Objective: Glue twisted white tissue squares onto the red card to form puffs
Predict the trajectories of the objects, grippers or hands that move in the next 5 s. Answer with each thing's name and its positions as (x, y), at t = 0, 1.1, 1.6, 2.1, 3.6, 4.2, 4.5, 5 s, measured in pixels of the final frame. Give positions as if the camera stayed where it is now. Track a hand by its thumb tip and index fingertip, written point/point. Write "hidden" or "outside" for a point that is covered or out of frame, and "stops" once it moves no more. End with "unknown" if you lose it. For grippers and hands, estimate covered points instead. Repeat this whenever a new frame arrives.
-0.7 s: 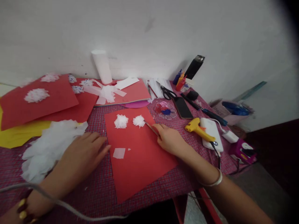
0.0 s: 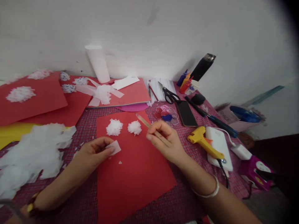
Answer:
wooden stick: (154, 131) (148, 139) (189, 115) (188, 117) (128, 151) stops
white tissue square: (114, 148) (115, 149) (114, 152) (113, 155) stops
right hand: (148, 135)/(151, 135) (146, 133)/(141, 137) (192, 109)/(183, 108) (189, 110)/(181, 110) (146, 151)/(136, 135) (148, 152)/(140, 131) (146, 147)/(138, 134) (147, 152)/(138, 132)

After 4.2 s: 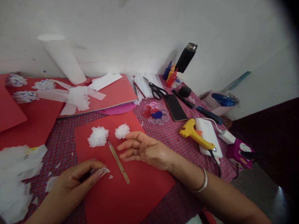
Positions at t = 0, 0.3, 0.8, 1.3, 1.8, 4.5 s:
right hand: (140, 162)/(128, 139) (137, 157)/(126, 142) (140, 162)/(126, 140) (142, 156)/(150, 156) (144, 152)/(154, 156) unknown

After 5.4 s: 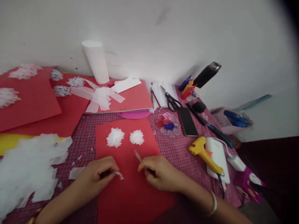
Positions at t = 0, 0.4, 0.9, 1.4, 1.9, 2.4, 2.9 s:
wooden stick: (144, 166) (145, 167) (143, 168) (138, 174) stops
white tissue square: (117, 174) (117, 176) (117, 174) (104, 162) (111, 155) (110, 154) (109, 152)
left hand: (116, 171)/(117, 177) (116, 170)/(121, 172) (118, 172)/(118, 171) (105, 161)/(104, 160) (112, 157)/(110, 155) unknown
right hand: (148, 173)/(137, 173) (150, 168)/(140, 169) (144, 167)/(135, 170) (168, 170)/(161, 157) (168, 176)/(162, 166) (170, 161)/(163, 152) (181, 118)/(193, 111)

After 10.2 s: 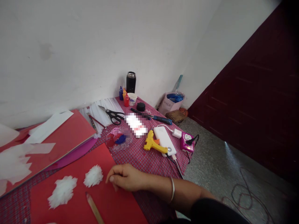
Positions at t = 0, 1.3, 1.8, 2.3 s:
right hand: (111, 180)/(107, 185) (112, 176)/(108, 181) (111, 179)/(105, 184) outside/(57, 217)

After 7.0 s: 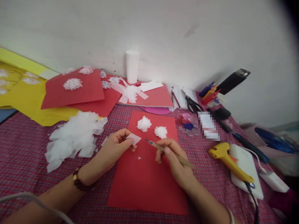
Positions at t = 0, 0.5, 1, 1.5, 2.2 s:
wooden stick: (171, 155) (167, 154) (164, 154) stops
left hand: (136, 139)/(133, 141) (138, 140)/(138, 141) (140, 143)/(140, 141) (139, 144)/(136, 146) (137, 138)/(135, 147)
right hand: (164, 147)/(157, 146) (160, 151)/(154, 148) (156, 154)/(150, 148) stops

